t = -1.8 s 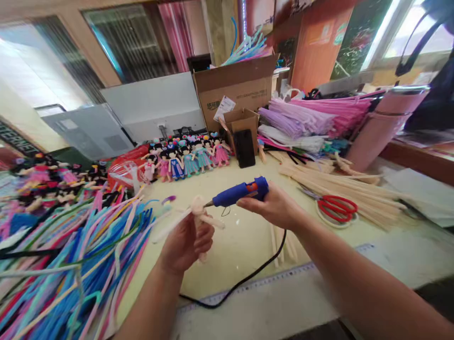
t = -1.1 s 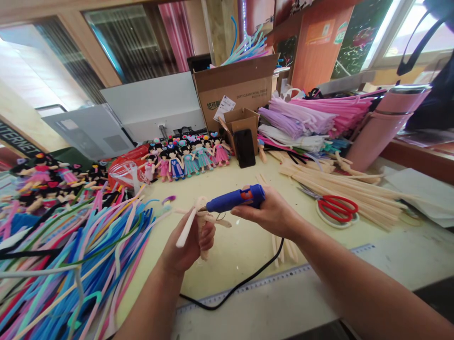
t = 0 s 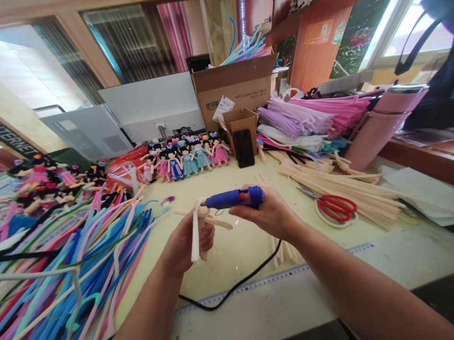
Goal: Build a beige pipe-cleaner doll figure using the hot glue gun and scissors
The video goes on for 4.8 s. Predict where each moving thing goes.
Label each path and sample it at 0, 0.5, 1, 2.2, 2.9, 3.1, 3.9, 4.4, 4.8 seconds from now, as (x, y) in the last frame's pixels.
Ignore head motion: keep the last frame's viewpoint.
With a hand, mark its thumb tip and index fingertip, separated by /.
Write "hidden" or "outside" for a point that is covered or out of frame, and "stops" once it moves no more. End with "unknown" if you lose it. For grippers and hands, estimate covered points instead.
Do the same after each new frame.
blue hot glue gun: (237, 197) (240, 186) (237, 191) stops
beige pipe-cleaner doll figure: (201, 218) (194, 216) (198, 217) (207, 220) stops
left hand: (201, 208)/(207, 224) (196, 206)/(197, 221) (200, 203)/(199, 220) (211, 214)/(208, 226) (212, 215)/(213, 219) (212, 216)/(210, 218) (219, 217)/(211, 222) (219, 212)/(215, 217) (214, 213)/(211, 221)
right hand: (224, 212)/(242, 213) (239, 192)/(235, 194) (241, 188)/(239, 184) (228, 214)/(229, 217) (227, 212)/(228, 215) (226, 212)/(228, 215) (225, 215)/(225, 218) (221, 218)/(227, 222) (222, 217)/(226, 222)

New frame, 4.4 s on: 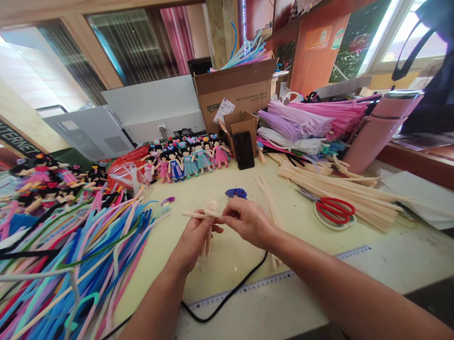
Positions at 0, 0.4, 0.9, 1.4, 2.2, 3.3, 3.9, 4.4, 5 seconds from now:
beige pipe-cleaner doll figure: (210, 218) (208, 219) (204, 219) (200, 220) stops
left hand: (219, 213)/(215, 218) (214, 214)/(211, 222) (207, 206)/(205, 218) (201, 206)/(204, 218) stops
right hand: (220, 219)/(227, 223) (221, 218)/(225, 223) (241, 183)/(241, 191) (237, 205)/(234, 202) (229, 214)/(235, 217) (227, 214)/(235, 216) stops

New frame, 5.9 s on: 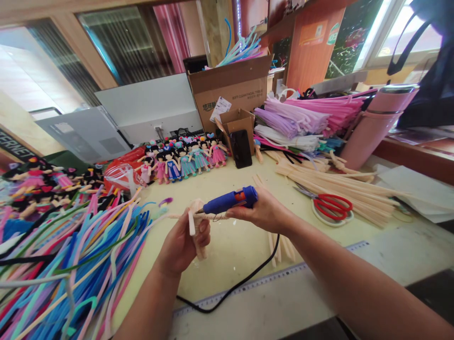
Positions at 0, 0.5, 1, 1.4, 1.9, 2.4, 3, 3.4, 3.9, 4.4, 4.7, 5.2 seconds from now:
beige pipe-cleaner doll figure: (196, 218) (195, 222) (193, 223) (194, 222) (193, 223) (193, 223) (194, 221) (198, 220) (202, 222) (204, 221) (204, 220) (207, 219)
left hand: (195, 206)/(201, 220) (197, 212)/(203, 223) (195, 209)/(200, 226) (195, 209)/(198, 227) (197, 211)/(198, 227) (197, 211)/(198, 227) (193, 205)/(198, 223) (202, 206)/(200, 221) (205, 207)/(206, 221) (206, 209)/(207, 223) (215, 225)/(209, 224) (213, 221)/(205, 221)
right hand: (221, 215)/(227, 215) (229, 206)/(235, 211) (227, 210)/(233, 215) (227, 211)/(234, 214) (225, 212)/(232, 214) (226, 211)/(231, 212) (231, 203)/(231, 199) (216, 215)/(226, 217) (215, 226)/(217, 224) (221, 221)/(223, 225) (221, 219)/(223, 222) (220, 217)/(225, 217)

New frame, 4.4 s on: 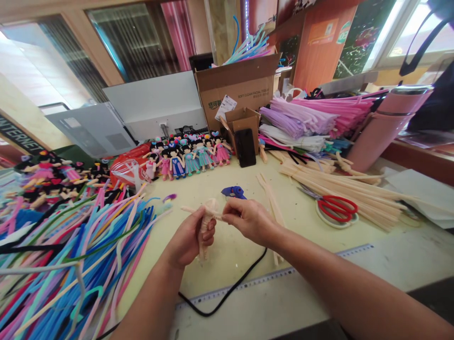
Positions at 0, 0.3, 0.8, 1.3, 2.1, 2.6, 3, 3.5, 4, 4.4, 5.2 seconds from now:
blue hot glue gun: (233, 192) (233, 192) (233, 192) (233, 192) (233, 192) (233, 192) (233, 192) (235, 192) (242, 182) (237, 194) (236, 195)
left hand: (210, 205)/(211, 220) (219, 221)/(213, 221) (218, 217)/(209, 217) (221, 217)/(215, 212) (224, 215)/(217, 219) (222, 209)/(215, 219) (218, 206)/(212, 218) (201, 203)/(205, 213) stops
right hand: (224, 218)/(227, 222) (224, 216)/(227, 219) (223, 214)/(229, 214) (223, 211)/(230, 213) (221, 213)/(231, 217) (220, 214)/(230, 217) (219, 215)/(228, 218) (234, 202)/(238, 193) (238, 192)/(240, 197) (231, 206)/(234, 211) (228, 208)/(235, 212)

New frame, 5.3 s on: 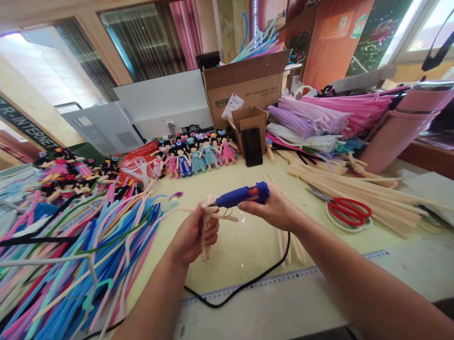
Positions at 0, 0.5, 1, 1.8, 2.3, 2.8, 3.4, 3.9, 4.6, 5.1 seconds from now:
left hand: (209, 202)/(218, 214) (209, 202)/(218, 214) (208, 201)/(217, 213) (209, 204)/(213, 217) (209, 204)/(210, 220) (209, 206)/(213, 220) (207, 204)/(210, 221) stops
right hand: (236, 207)/(242, 211) (234, 208)/(238, 210) (234, 208)/(237, 208) (243, 199)/(253, 209) (241, 200)/(247, 206) (240, 201)/(247, 207) stops

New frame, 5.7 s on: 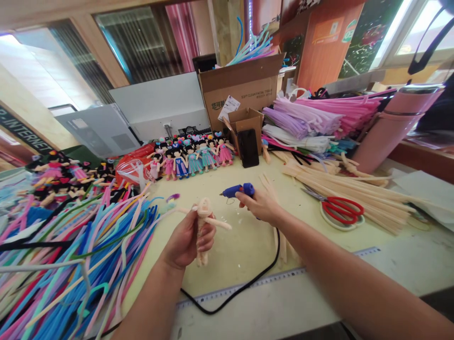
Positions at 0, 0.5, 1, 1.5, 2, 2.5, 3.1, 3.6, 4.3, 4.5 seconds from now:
beige pipe-cleaner doll figure: (203, 219) (209, 220) (216, 219) (216, 220) (216, 218) (217, 218) (217, 218) (212, 217) stops
left hand: (205, 205)/(205, 224) (212, 205)/(213, 218) (218, 208)/(216, 222) (217, 208)/(217, 223) (218, 207)/(221, 218) (219, 209)/(221, 216) (219, 207)/(218, 216) (216, 208)/(210, 214) (209, 205)/(208, 214) (210, 206)/(211, 215)
right hand: (235, 194)/(239, 204) (234, 202)/(238, 209) (224, 216)/(232, 225) (223, 215)/(233, 223) (227, 214)/(232, 221) (225, 213)/(232, 218) (221, 214)/(232, 220) (224, 208)/(235, 218) (224, 212)/(228, 217) (218, 225)/(227, 230)

